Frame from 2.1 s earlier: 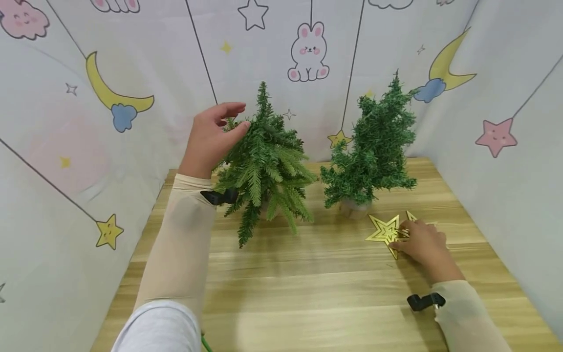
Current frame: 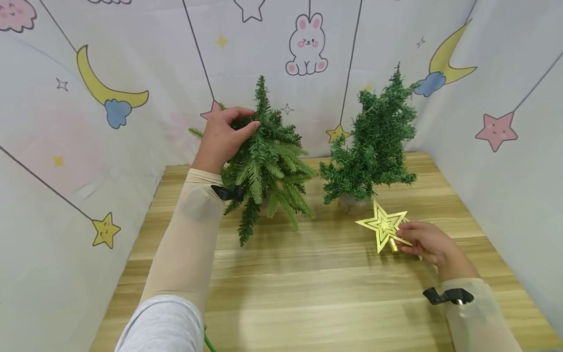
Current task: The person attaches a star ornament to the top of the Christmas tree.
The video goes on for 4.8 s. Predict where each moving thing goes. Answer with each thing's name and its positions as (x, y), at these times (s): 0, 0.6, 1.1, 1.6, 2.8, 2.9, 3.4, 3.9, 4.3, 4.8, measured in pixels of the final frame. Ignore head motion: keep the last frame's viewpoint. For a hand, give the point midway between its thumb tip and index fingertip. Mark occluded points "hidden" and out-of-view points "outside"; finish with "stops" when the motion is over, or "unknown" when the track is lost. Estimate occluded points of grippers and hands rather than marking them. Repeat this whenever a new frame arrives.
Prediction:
gold star tree topper: (384, 226) (435, 194) (453, 153) (480, 89) (308, 40) (296, 40) (267, 41) (266, 40) (264, 50) (261, 59)
right hand: (389, 230) (433, 206) unknown

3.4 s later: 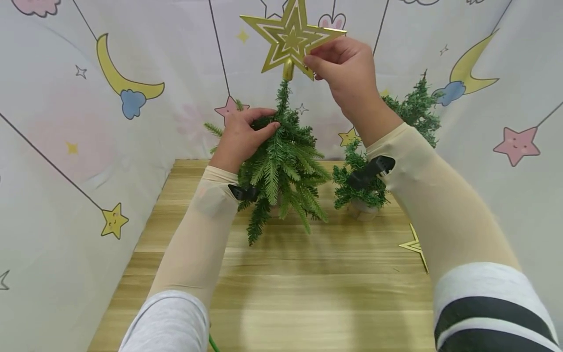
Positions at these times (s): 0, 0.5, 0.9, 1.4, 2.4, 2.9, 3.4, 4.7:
gold star tree topper: (293, 40) (292, 39) (289, 49) (285, 58) (283, 61) (285, 59) (288, 59) (291, 59)
right hand: (300, 58) (298, 57) (296, 65) (293, 75) stops

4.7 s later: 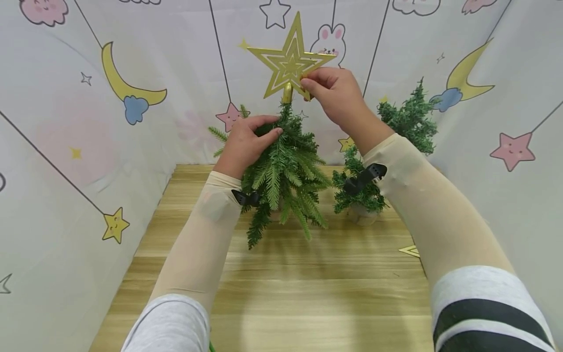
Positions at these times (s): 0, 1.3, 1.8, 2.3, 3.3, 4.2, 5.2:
gold star tree topper: (423, 251) (423, 251) (423, 251) (431, 252) (432, 250) (445, 237) (511, 164)
left hand: (278, 126) (270, 128) (304, 152) (362, 135) (392, 115) (390, 123) (393, 120)
right hand: (294, 84) (420, 151) (440, 229) (428, 251) (429, 256) (437, 245) (496, 171)

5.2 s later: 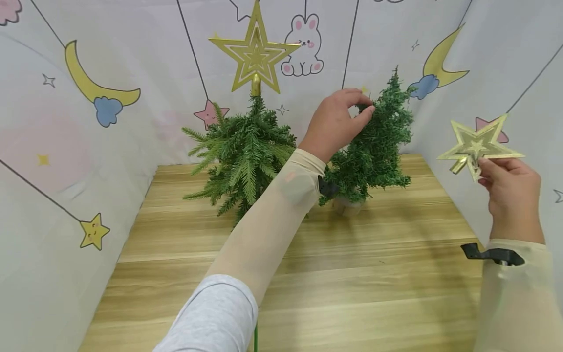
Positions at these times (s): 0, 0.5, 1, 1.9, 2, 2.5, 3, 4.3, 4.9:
gold star tree topper: (475, 148) (474, 82) (446, 34) (403, 30) (401, 37) (396, 44) hidden (408, 45) (401, 44)
right hand: (470, 156) (472, 93) (449, 47) (411, 39) (409, 42) (403, 52) unknown

